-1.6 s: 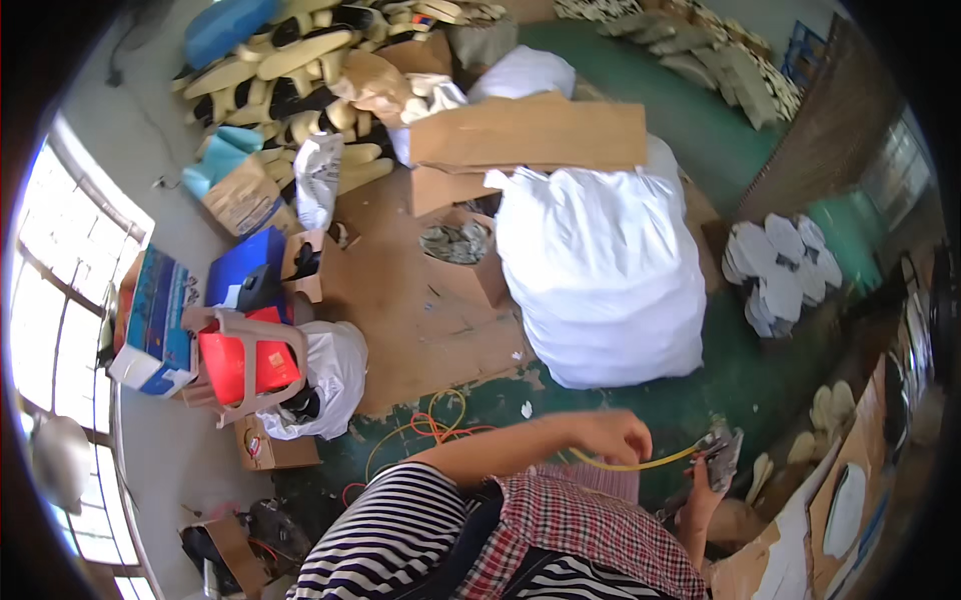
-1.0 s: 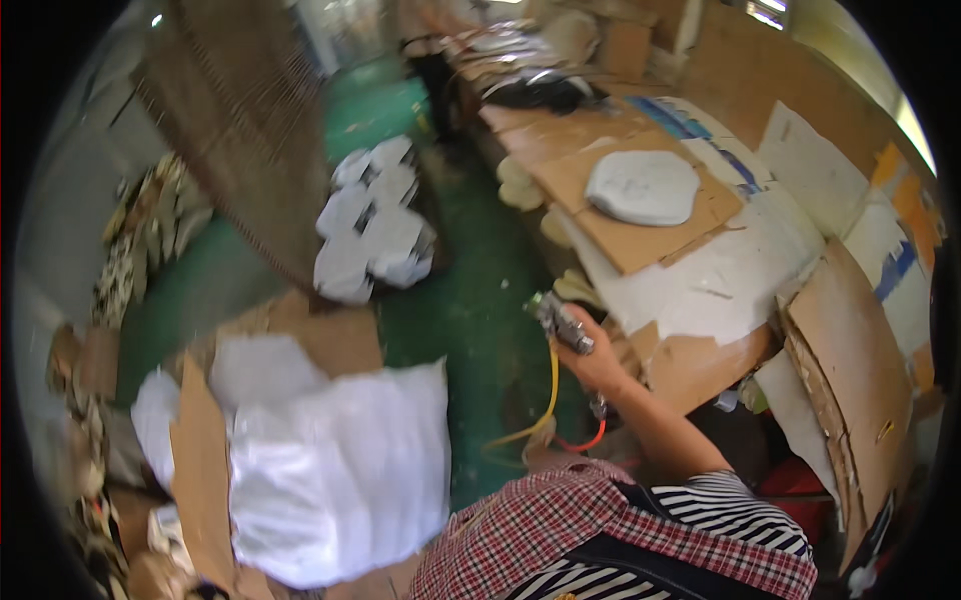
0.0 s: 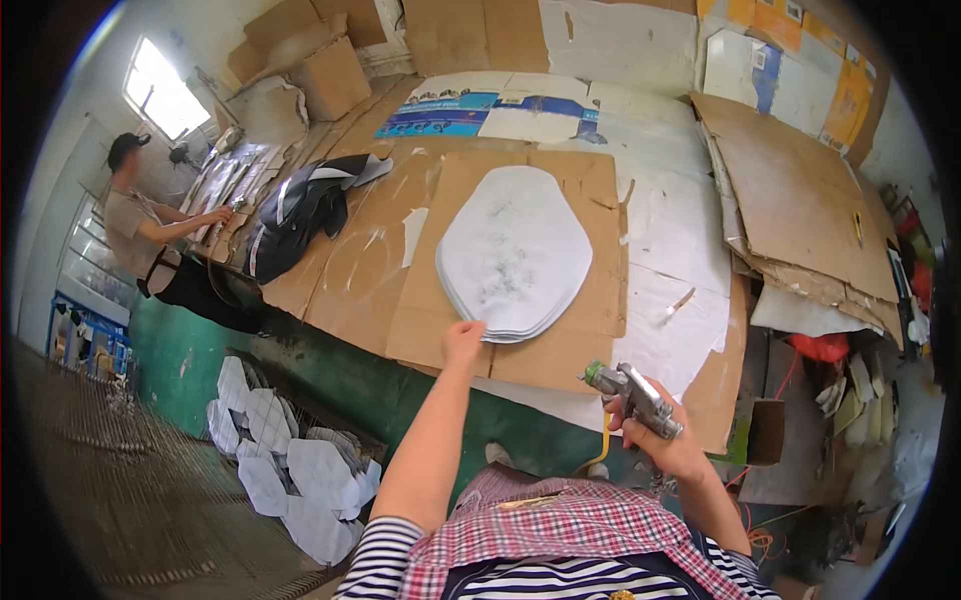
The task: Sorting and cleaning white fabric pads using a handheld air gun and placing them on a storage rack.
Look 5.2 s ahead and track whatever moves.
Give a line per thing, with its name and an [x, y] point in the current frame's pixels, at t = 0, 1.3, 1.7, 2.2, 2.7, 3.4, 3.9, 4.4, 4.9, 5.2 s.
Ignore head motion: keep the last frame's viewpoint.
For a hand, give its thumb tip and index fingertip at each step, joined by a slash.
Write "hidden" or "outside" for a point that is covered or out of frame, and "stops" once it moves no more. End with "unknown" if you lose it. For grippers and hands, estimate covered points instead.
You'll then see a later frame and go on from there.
metal spray gun with green nozzle: [637, 399] [670, 363] [655, 376] [582, 446] [581, 410] [638, 410] [660, 351] [644, 438] [664, 442] [678, 445]
white fabric pad with gray smudges: [515, 249] [441, 315] [276, 350] [299, 347] [291, 400] [308, 352] [317, 361] stops
left hand: [484, 323]/[480, 327] [368, 311]/[382, 299] [251, 351]/[252, 337] [215, 343]/[225, 333] [223, 385]/[224, 372] [236, 349]/[247, 331] [239, 352]/[253, 333] unknown
right hand: [623, 427]/[624, 379] [649, 380]/[662, 351] [631, 403]/[650, 352] [569, 457]/[585, 425] [570, 428]/[584, 395] [620, 445]/[630, 383] [636, 378]/[655, 321] [625, 469]/[639, 411] [637, 472]/[658, 415] [657, 469]/[680, 415]

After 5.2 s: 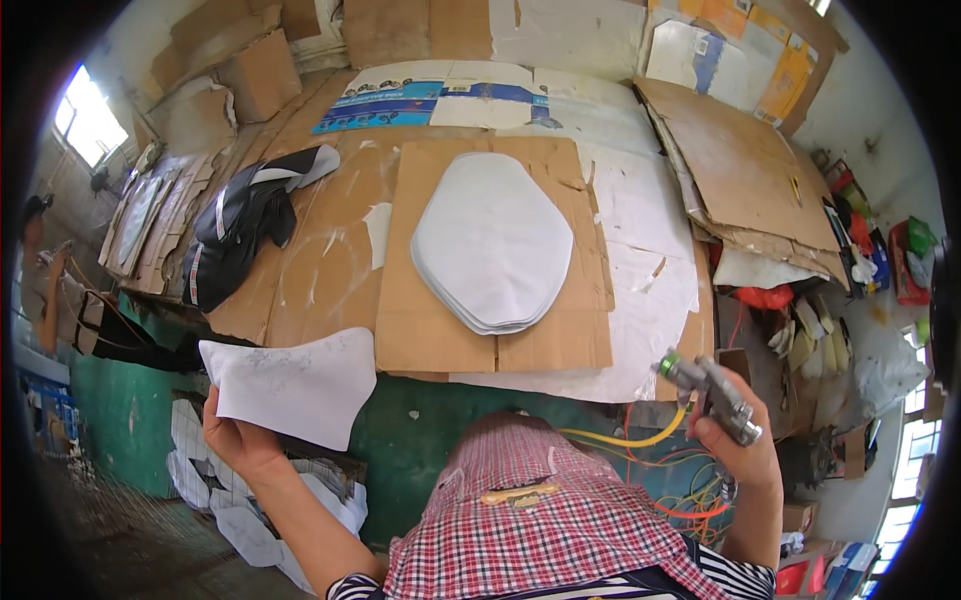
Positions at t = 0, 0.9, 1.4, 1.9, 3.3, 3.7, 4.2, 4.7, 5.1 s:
metal spray gun with green nozzle: [712, 396] [702, 401] [708, 393] [725, 358] [477, 433] [400, 465] [404, 470] [432, 465] [544, 416]
white fabric pad with gray smudges: [291, 385] [285, 392] [292, 409] [293, 408] [341, 522] [313, 521] [228, 505] [236, 479] [236, 479]
left hand: [210, 393]/[221, 361] [202, 408]/[212, 375] [206, 424]/[214, 390] [206, 431]/[214, 396] [325, 567]/[308, 555] [289, 521]/[280, 519] [236, 531]/[225, 530] [319, 465]/[314, 461] [435, 322]/[431, 316]
right hand: [701, 420]/[704, 369] [688, 433]/[693, 370] [697, 414]/[699, 367] [714, 392]/[713, 337] [496, 454]/[474, 434] [411, 488]/[398, 463] [414, 492]/[398, 467] [435, 485]/[419, 456] [537, 443]/[530, 405]

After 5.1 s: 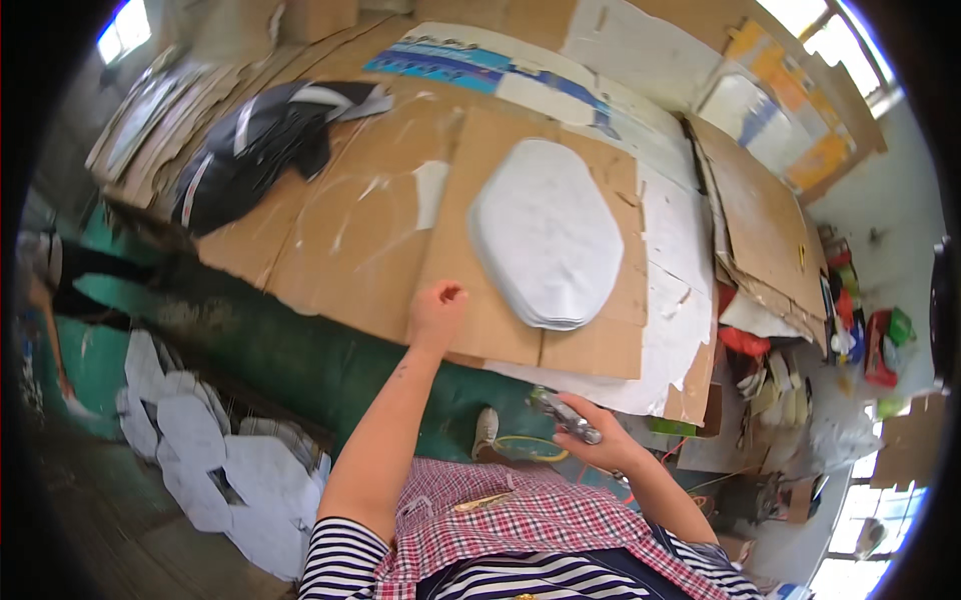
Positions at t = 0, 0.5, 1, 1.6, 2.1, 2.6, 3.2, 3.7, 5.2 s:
metal spray gun with green nozzle: [566, 415] [655, 392] [692, 391] [724, 379] [720, 415] [744, 416] [735, 418] [733, 410] [734, 398]
white fabric pad with dark backing: [547, 232] [547, 232] [536, 233] [257, 300] [282, 293] [291, 299] [296, 293] [308, 302] [280, 424]
left hand: [460, 298]/[454, 291] [486, 298]/[474, 297] [441, 275]/[445, 280] [164, 295]/[183, 258] [166, 294]/[184, 256] [178, 291]/[195, 252] [178, 299]/[194, 263] [185, 304]/[203, 263] [167, 408]/[170, 362]
right hand: [555, 443]/[554, 402] [642, 415]/[650, 375] [680, 417]/[689, 373] [709, 403]/[718, 355] [705, 442]/[713, 391] [729, 441]/[739, 392] [720, 439]/[727, 394] [717, 439]/[727, 389] [731, 427]/[725, 375]

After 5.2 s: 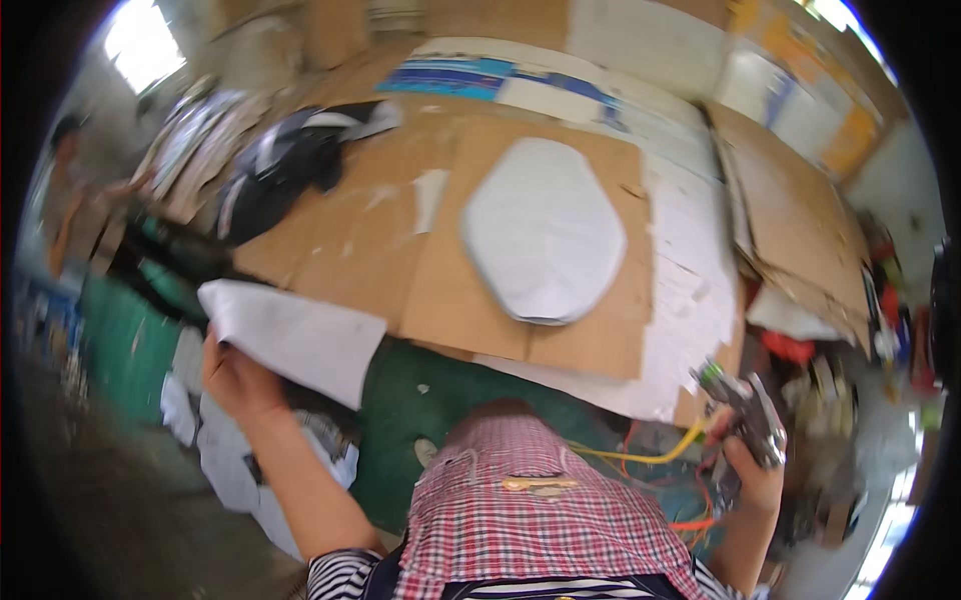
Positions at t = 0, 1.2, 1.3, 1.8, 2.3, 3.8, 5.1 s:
metal spray gun with green nozzle: [743, 412] [426, 453] [424, 454] [461, 407] [537, 414] [418, 470] [610, 418]
white fabric pad with dark backing: [293, 337] [247, 552] [245, 550] [251, 514] [247, 426] [257, 528] [285, 484]
left hand: [218, 329]/[228, 296] [256, 539]/[244, 525] [251, 545]/[238, 531] [208, 509]/[207, 499] [211, 471]/[208, 460] [239, 529]/[235, 523] [478, 305]/[480, 298]
right hand: [732, 443]/[740, 386] [441, 483]/[413, 444] [436, 485]/[410, 446] [467, 440]/[454, 387] [531, 447]/[526, 399] [430, 498]/[408, 458] [590, 446]/[604, 398]

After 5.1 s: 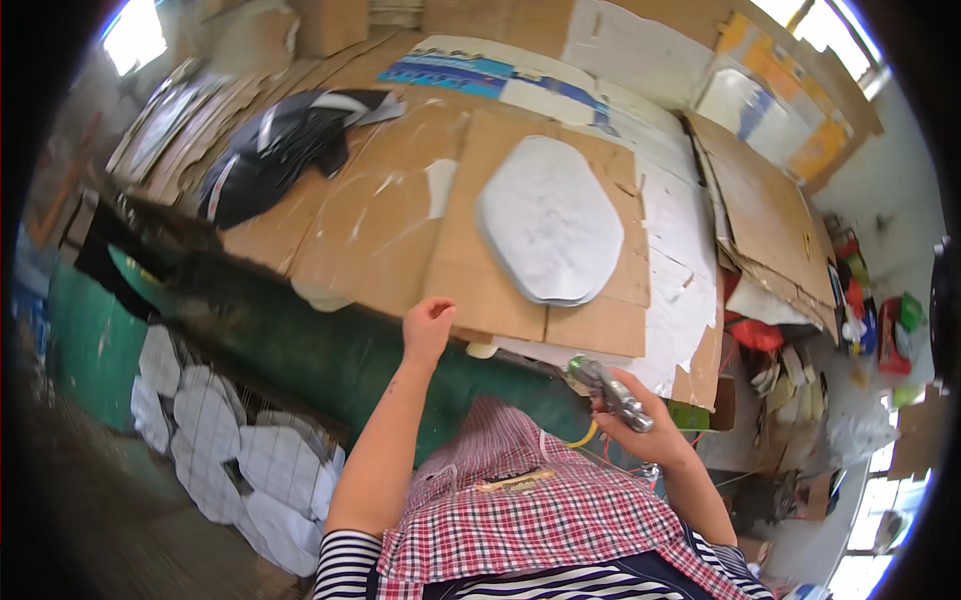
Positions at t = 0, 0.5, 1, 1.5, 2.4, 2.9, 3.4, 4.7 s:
metal spray gun with green nozzle: [611, 394] [662, 375] [575, 384] [499, 409] [444, 456] [403, 500] [396, 490] [698, 381]
white fabric pad with dark backing: [278, 532] [278, 532] [278, 532] [278, 532] [302, 562] [317, 548] [282, 504] [282, 504]
white fabric pad with dark backing: [550, 219] [530, 220] [409, 445] [270, 498] [279, 484] stops
left hand: [450, 309]/[450, 303] [497, 294]/[488, 297] [384, 487]/[371, 444] [268, 500]/[250, 491] [319, 554]/[315, 553] [289, 553]/[291, 555] [290, 549]/[280, 549] [354, 420]/[351, 413]
right hand: [599, 424]/[601, 377] [649, 397]/[659, 357] [575, 407]/[564, 373] [505, 432]/[483, 399] [453, 478]/[435, 455] [414, 513]/[395, 494] [408, 499]/[386, 477] [687, 400]/[697, 359]

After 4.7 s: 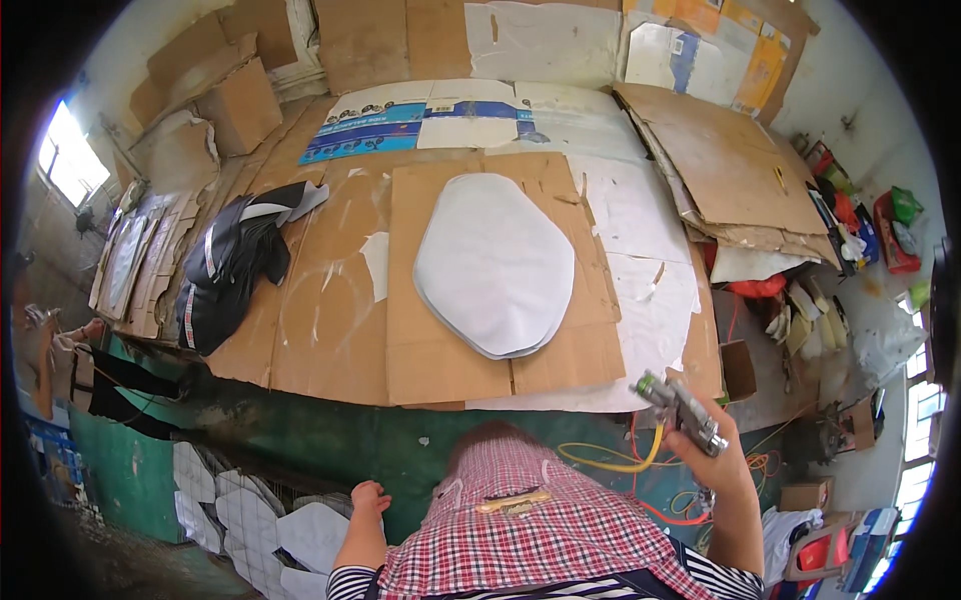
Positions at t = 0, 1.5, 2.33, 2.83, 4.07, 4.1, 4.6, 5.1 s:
metal spray gun with green nozzle: [682, 412] [697, 397] [700, 372] [715, 383] [700, 389] [706, 389] [703, 382] [727, 376]
white fabric pad: [494, 264] [494, 264] [494, 264] [496, 266] [494, 256] [495, 253] [244, 388] [298, 384]
left hand: [379, 484]/[375, 477] [448, 338]/[444, 330] [462, 330]/[450, 323] [469, 333]/[461, 335] [458, 315]/[456, 307] [444, 310]/[443, 297] [204, 393]/[207, 357] [214, 387]/[220, 349]
right hand: [672, 435]/[678, 389] [687, 425]/[690, 372] [684, 406]/[688, 354] [704, 405]/[708, 361] [688, 423]/[692, 373] [692, 422]/[696, 372] [693, 412]/[694, 359] [717, 407]/[717, 355]

